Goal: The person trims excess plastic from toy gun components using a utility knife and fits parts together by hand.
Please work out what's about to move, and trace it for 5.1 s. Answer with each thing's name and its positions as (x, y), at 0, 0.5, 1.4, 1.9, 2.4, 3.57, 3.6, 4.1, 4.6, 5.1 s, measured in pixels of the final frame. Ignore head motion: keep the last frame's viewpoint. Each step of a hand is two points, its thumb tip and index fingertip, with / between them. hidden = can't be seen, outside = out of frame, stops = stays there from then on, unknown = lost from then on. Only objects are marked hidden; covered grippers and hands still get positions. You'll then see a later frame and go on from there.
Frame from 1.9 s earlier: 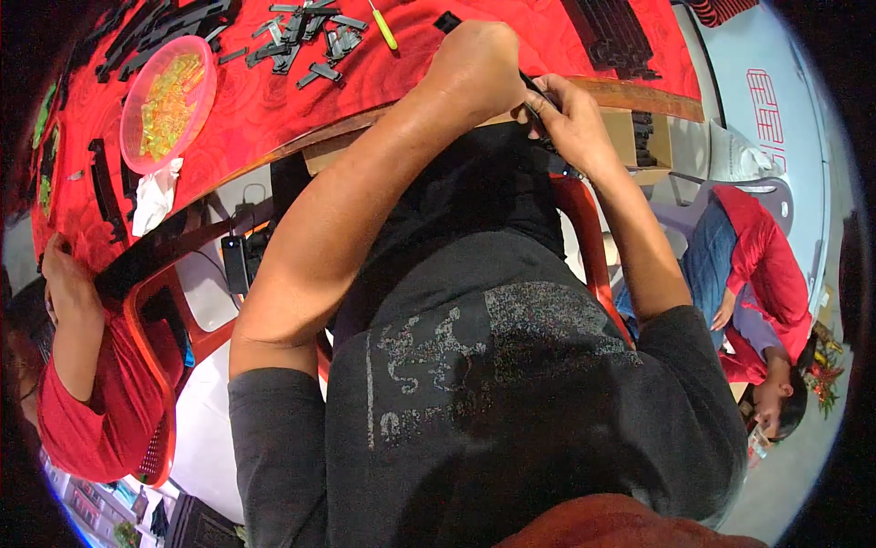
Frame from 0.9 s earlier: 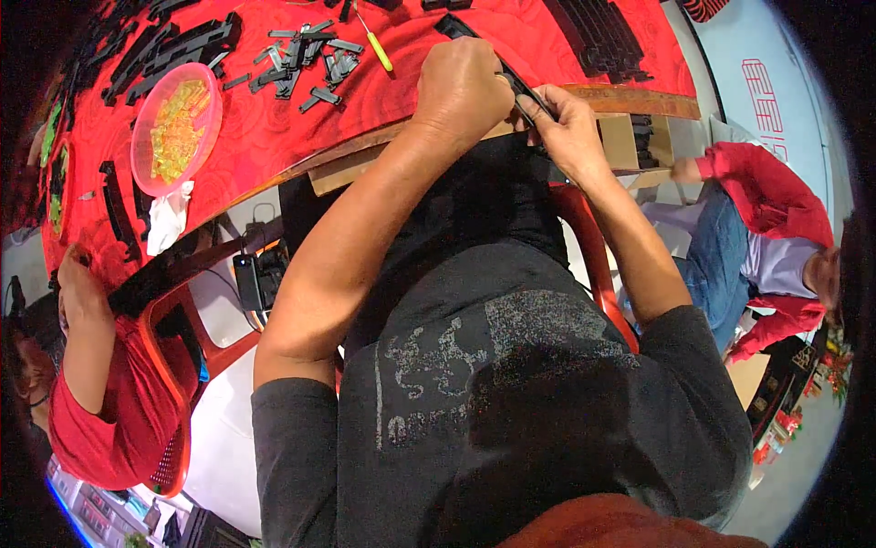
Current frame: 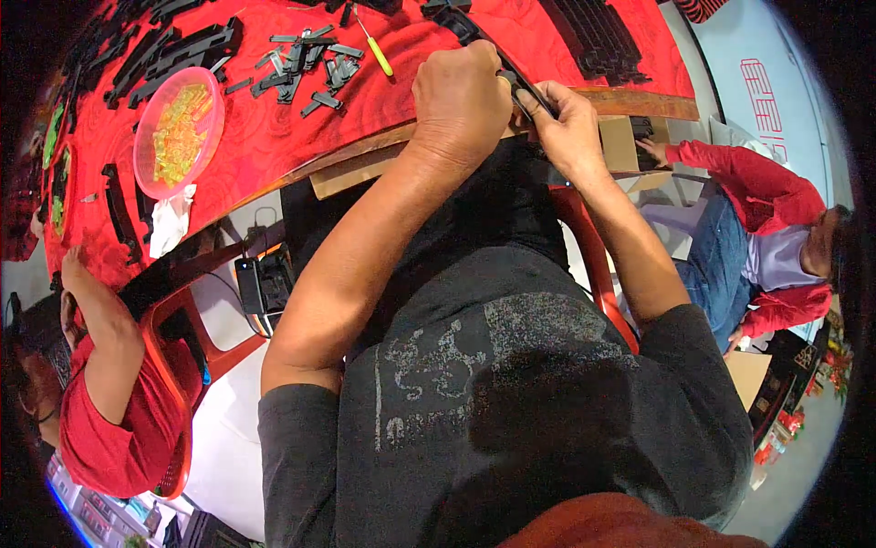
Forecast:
left hand: (495, 78)/(488, 76) (489, 74)/(484, 66) (499, 73)/(499, 67) (497, 69)/(490, 67) (494, 70)/(489, 65) (499, 78)/(493, 70) (500, 78)/(494, 70) (498, 76)/(492, 69) (515, 84)/(485, 66) (517, 75)/(504, 75)

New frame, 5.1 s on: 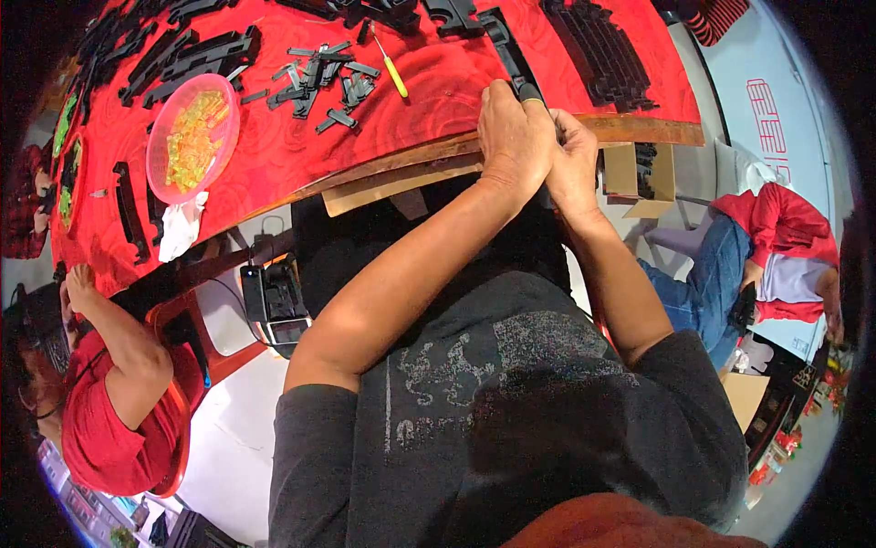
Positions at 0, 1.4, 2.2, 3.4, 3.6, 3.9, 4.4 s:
long black plastic toy gun part: (527, 85) (509, 82) (521, 90) stops

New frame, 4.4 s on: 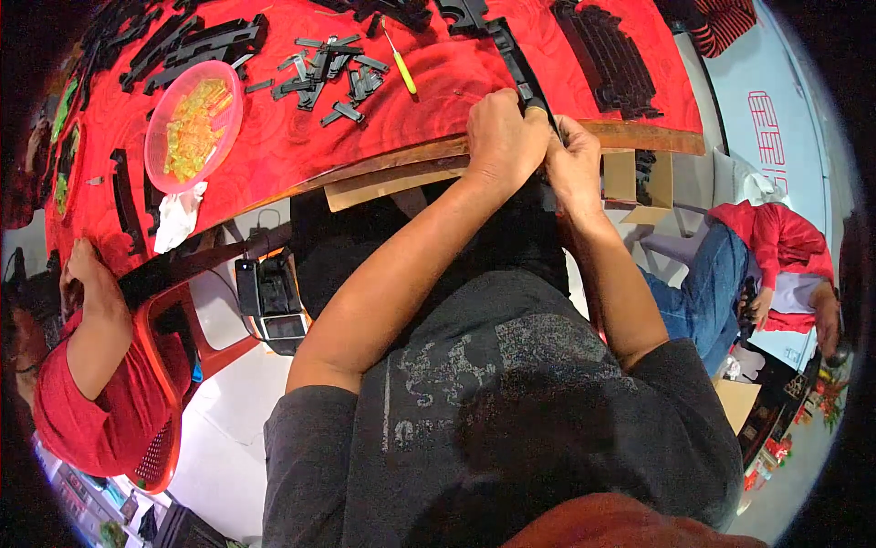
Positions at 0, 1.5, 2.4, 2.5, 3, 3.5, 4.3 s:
yellow-handled utility knife: (401, 66) (401, 66) (406, 56) (405, 59) (436, 47) (496, 53) (501, 48)
left hand: (528, 109)/(518, 117) (516, 96)/(507, 107) (414, 67)/(384, 67) (405, 68)/(383, 65) (436, 48)/(439, 51) (497, 45)/(495, 42) (502, 37)/(497, 36)
right hand: (538, 121)/(531, 133) (531, 106)/(534, 110) (530, 100)/(537, 111) (530, 99)/(537, 110) (524, 103)/(535, 114) (531, 103)/(541, 113) (533, 102)/(548, 113)

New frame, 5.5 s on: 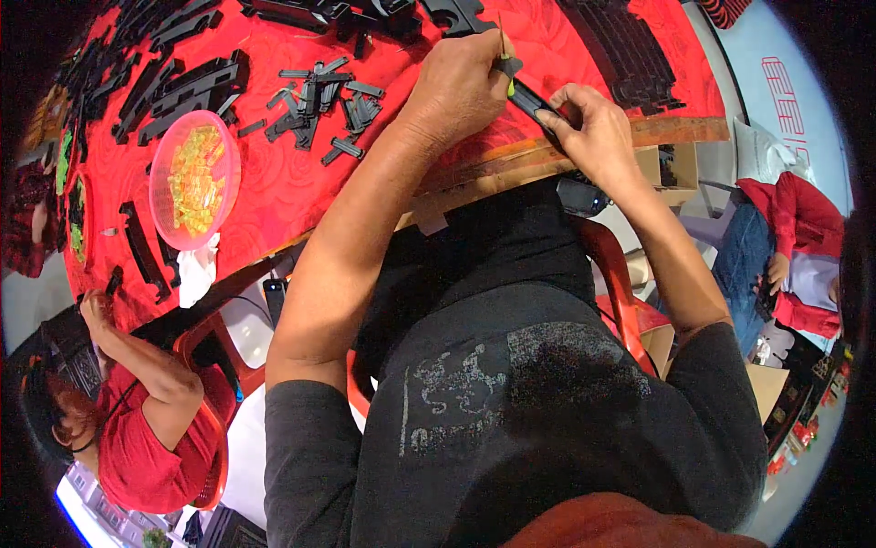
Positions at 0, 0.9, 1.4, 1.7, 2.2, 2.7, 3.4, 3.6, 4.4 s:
long black plastic toy gun part: (531, 104) (525, 92) (525, 100) (515, 98) (511, 97) (506, 100) stops
yellow-handled utility knife: (506, 68) (490, 57) (495, 64) (475, 55) (469, 63) stops
left hand: (507, 64)/(506, 58) (493, 50)/(487, 46) (489, 56)/(495, 53) (474, 45)/(472, 43) (462, 60)/(468, 50) (464, 54)/(465, 51) (464, 55)/(463, 52) (465, 57)/(464, 55) (467, 63)/(469, 50)
right hand: (541, 116)/(560, 113) (533, 107)/(531, 94) (531, 112)/(520, 90) (527, 114)/(520, 81) (530, 115)/(526, 92) (521, 117)/(523, 96) (512, 112)/(524, 99) stops

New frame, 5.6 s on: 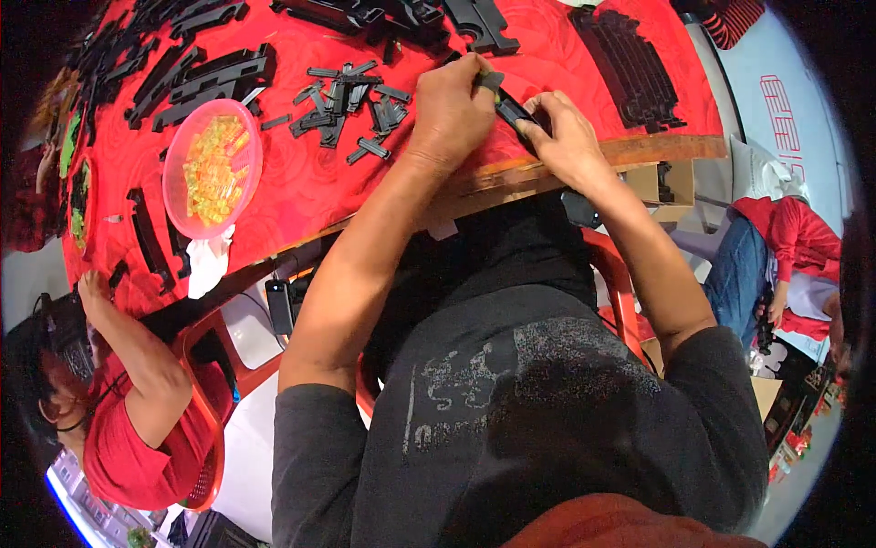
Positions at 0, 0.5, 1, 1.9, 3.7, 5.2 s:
long black plastic toy gun part: (515, 115) (534, 76) (557, 83) (573, 93) (551, 96) (561, 107)
yellow-handled utility knife: (487, 85) (446, 107) stops
left hand: (485, 84)/(486, 76) (428, 84)/(414, 88) (557, 109)/(547, 107) (566, 122)/(558, 116) (544, 106)/(551, 122) (561, 128)/(547, 125)
right hand: (521, 124)/(533, 114) (538, 104)/(547, 98) (550, 116)/(561, 104) (553, 134)/(574, 117) (552, 136)/(563, 131) (548, 142)/(560, 133)

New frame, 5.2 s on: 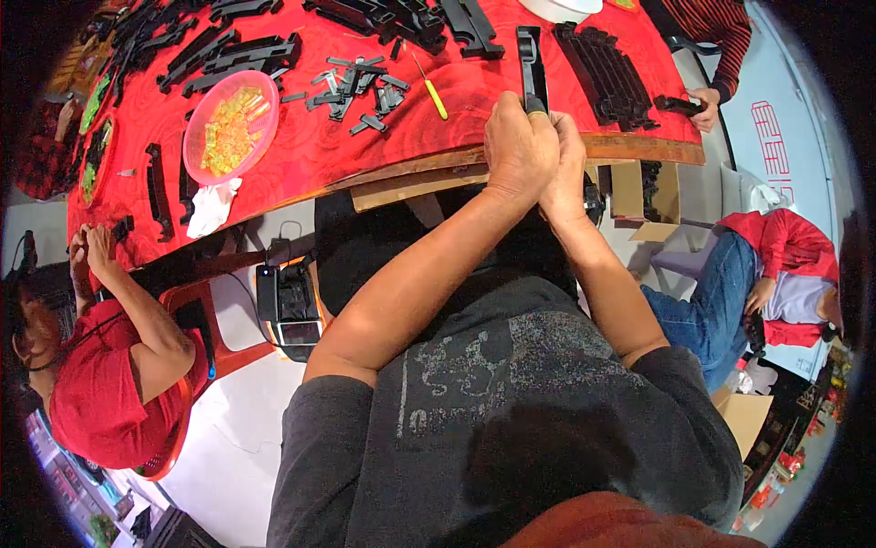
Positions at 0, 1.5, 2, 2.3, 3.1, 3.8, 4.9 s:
left hand: (534, 115)/(523, 116) (520, 105)/(514, 117) (524, 102)/(516, 112) (527, 119)/(522, 123) (531, 124)/(521, 125) (525, 111)/(522, 127) (427, 82)/(409, 67)

